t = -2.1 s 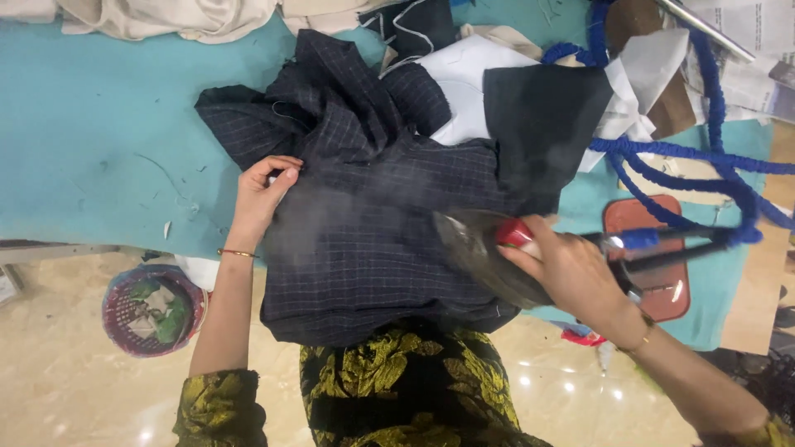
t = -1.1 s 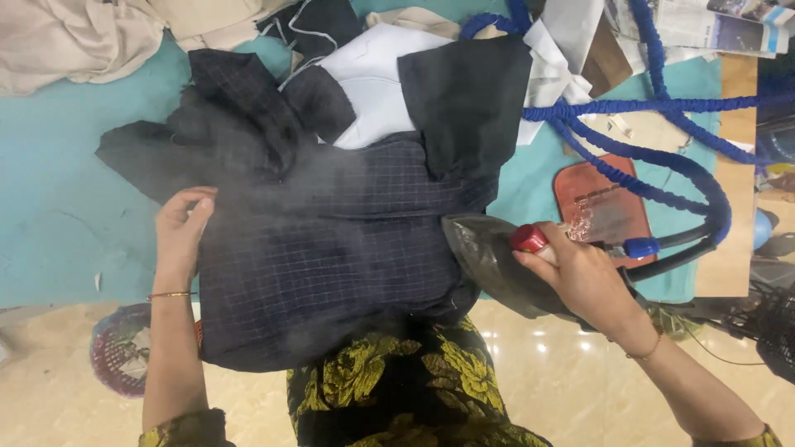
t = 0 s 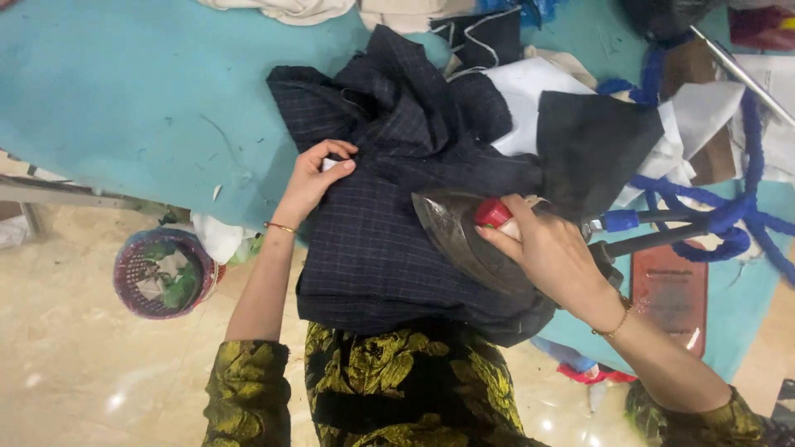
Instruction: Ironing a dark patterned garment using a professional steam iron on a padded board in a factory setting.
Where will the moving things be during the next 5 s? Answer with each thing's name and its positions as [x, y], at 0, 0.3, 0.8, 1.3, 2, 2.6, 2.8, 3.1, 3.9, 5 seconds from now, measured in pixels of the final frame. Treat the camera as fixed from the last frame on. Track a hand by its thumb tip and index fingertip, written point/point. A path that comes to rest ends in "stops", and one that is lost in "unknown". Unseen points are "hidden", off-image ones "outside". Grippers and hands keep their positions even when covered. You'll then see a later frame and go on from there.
steam iron with red handle: [499, 242] [463, 219] [507, 243] [592, 296] [508, 248] [537, 264] [581, 284] [657, 318] [708, 321] [708, 321]
dark checked garment with white lining: [429, 199] [422, 189] [422, 192] [438, 197] [439, 191] [445, 194] [444, 196] [440, 199] [455, 196] [447, 204]
left hand: [356, 164]/[350, 159] [354, 159]/[351, 158] [352, 158]/[350, 160] [347, 158]/[344, 162] [348, 158]/[345, 162] [348, 160]/[345, 164] [346, 158]/[343, 162] [341, 157]/[336, 159] [371, 217]/[366, 182] [371, 195]/[368, 192]
right hand: [484, 236]/[502, 210] [445, 209]/[467, 183] [489, 230]/[514, 207] [604, 287]/[586, 275] [480, 237]/[500, 214] [519, 251]/[542, 225] [569, 268]/[592, 250] [661, 300]/[679, 285] [549, 303]/[547, 285] [531, 284]/[529, 285]

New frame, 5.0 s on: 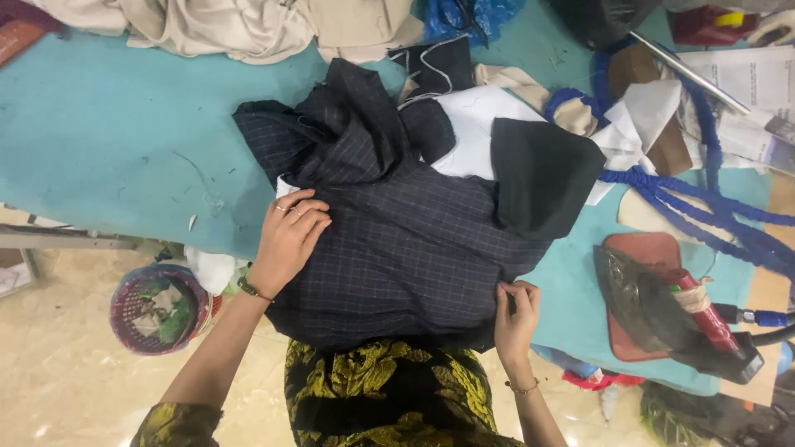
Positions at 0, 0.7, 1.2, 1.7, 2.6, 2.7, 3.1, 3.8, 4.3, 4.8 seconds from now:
dark checked garment with white lining: [410, 217] [408, 236] [404, 143] outside [426, 150] [429, 154] [425, 158] [425, 153] [418, 151] [425, 157]
left hand: [331, 215]/[329, 212] [340, 275]/[308, 253] [291, 6]/outside [291, 34]/[288, 50] [389, 246]/[389, 238] [396, 200]/[400, 196] [373, 163]/[358, 166] [445, 268]/[427, 230] [444, 268]/[420, 218] [436, 253]/[413, 207]
right hand: [502, 288]/[501, 290] [607, 323]/[608, 320] [598, 89]/[611, 61] [749, 42]/[719, 54] [520, 265]/[527, 260] [530, 213]/[548, 203] [537, 232]/[545, 220] [413, 201]/[412, 173] [391, 147]/[403, 138] [494, 265]/[489, 231]

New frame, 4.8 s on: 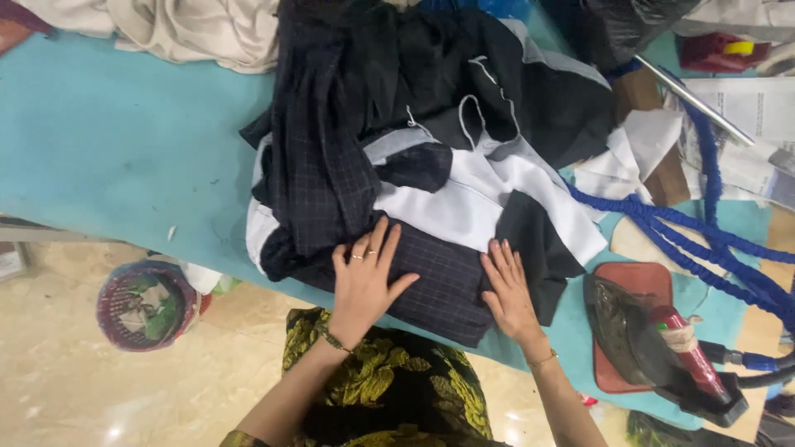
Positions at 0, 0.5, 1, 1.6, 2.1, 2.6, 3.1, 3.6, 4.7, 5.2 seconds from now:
steam iron with red handle: [658, 345] [658, 345] [658, 337] [563, 300] [608, 423] [541, 308] [506, 286] [463, 262] [433, 244] [510, 298]
dark checked garment with white lining: [416, 174] [418, 178] [429, 178] [425, 171] [421, 167] [413, 165] [409, 167] [406, 166] stops
left hand: [421, 274]/[400, 226] [481, 306]/[466, 257] [482, 296]/[469, 250] [457, 273]/[440, 236] [452, 274]/[440, 229] [434, 271]/[425, 227] [403, 246]/[402, 210] [333, 182]/[331, 167] [316, 194]/[310, 191] [315, 193]/[309, 189]
right hand: [481, 288]/[478, 253] [628, 310]/[667, 288] [664, 324]/[671, 301] [553, 306]/[562, 261] [616, 406]/[619, 357] [531, 302]/[539, 268] [495, 283]/[502, 248] [438, 251]/[452, 222] [402, 236]/[426, 214] [490, 279]/[518, 262]

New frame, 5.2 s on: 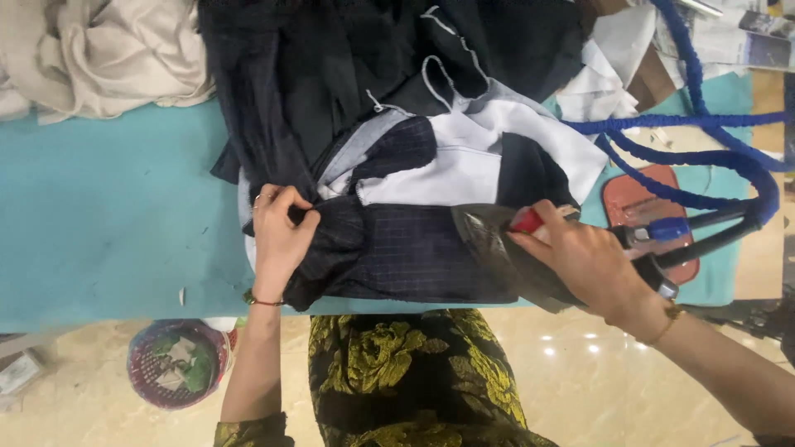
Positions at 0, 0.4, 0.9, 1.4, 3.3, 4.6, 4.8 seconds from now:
steam iron with red handle: [540, 255] [592, 286] [476, 236] [457, 240] [442, 258] stops
left hand: [313, 214]/[306, 213] [311, 214]/[308, 216] [312, 212]/[305, 211] [315, 212]/[308, 210] [629, 391]/[620, 379] [299, 295]/[298, 297] [298, 296]/[296, 297]
right hand: [516, 243]/[538, 218] [576, 278]/[593, 249] [442, 234]/[461, 206] [431, 239]/[450, 210] [437, 238]/[451, 203] [422, 229]/[444, 207] [423, 231]/[446, 209]

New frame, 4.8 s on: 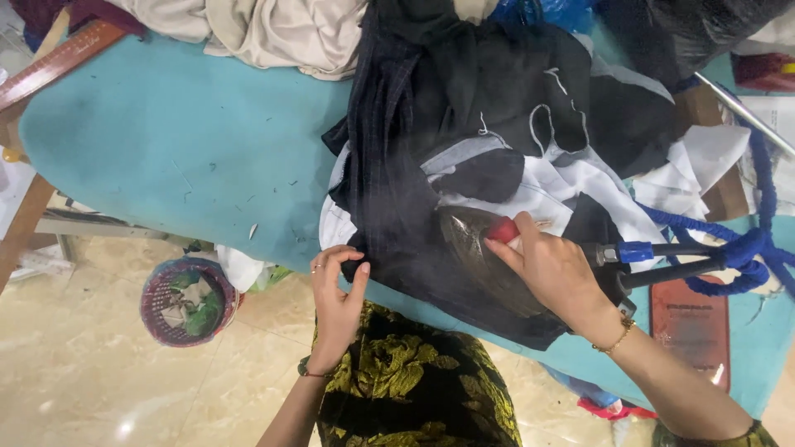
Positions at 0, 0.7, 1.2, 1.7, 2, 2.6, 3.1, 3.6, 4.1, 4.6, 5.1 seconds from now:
steam iron with red handle: [519, 261] [526, 268] [525, 270] [565, 302] [662, 378] [718, 370] stops
dark checked garment with white lining: [484, 180] [488, 183] [493, 184] [489, 188] [485, 186] [485, 186] [489, 192] [531, 183] [521, 173] stops
left hand: [365, 263]/[362, 264] [364, 270]/[365, 269] [385, 283]/[384, 282] [424, 290]/[418, 281] [495, 291]/[489, 252] [498, 289]/[502, 247] [364, 265]/[343, 238] [405, 199]/[404, 197] [402, 185]/[410, 181] [460, 241]/[458, 233] [459, 240]/[453, 250]
right hand: [492, 248]/[517, 236] [495, 258]/[518, 238] [486, 252]/[514, 226] [525, 291]/[545, 260] [657, 358]/[663, 327] [718, 350]/[729, 351] [559, 337]/[558, 306] [755, 285]/[725, 271] [609, 259]/[603, 237] [495, 238]/[493, 238] [518, 233]/[513, 242]

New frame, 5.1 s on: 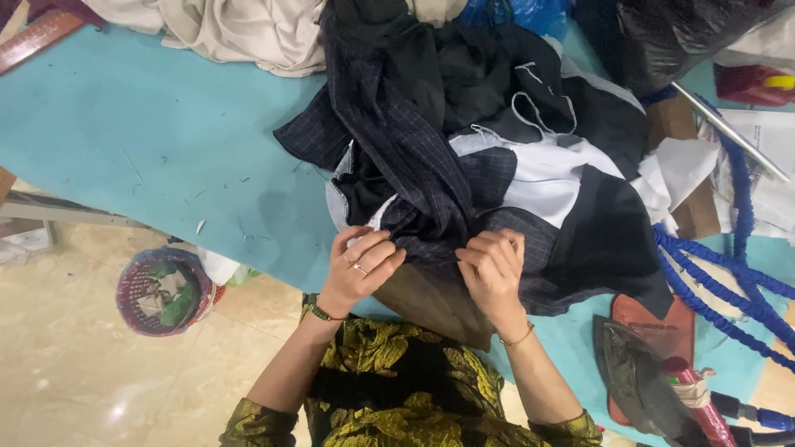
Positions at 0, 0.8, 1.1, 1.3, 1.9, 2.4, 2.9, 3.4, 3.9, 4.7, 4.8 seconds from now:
dark checked garment with white lining: [472, 180] [476, 176] [475, 176] [476, 176] [477, 176] [476, 174] [477, 174] [463, 166] [477, 169] [466, 173] [465, 173]
left hand: [403, 245]/[398, 255] [423, 249]/[420, 245] [414, 249]/[417, 246] [414, 250]/[416, 245] [418, 244]/[416, 241] [369, 201]/[366, 196] [360, 191]/[354, 182] [307, 178]/[303, 173] [324, 207]/[325, 197] [342, 210]/[343, 209] [342, 208]/[342, 207]
right hand: [462, 241]/[457, 250] [449, 245]/[447, 238] [448, 246]/[447, 236] [448, 244]/[447, 235] [452, 240]/[451, 231] [557, 243]/[561, 230] [557, 283]/[572, 275] [564, 274]/[580, 261] [653, 295]/[661, 269] [422, 241]/[421, 223] [418, 238]/[428, 210]

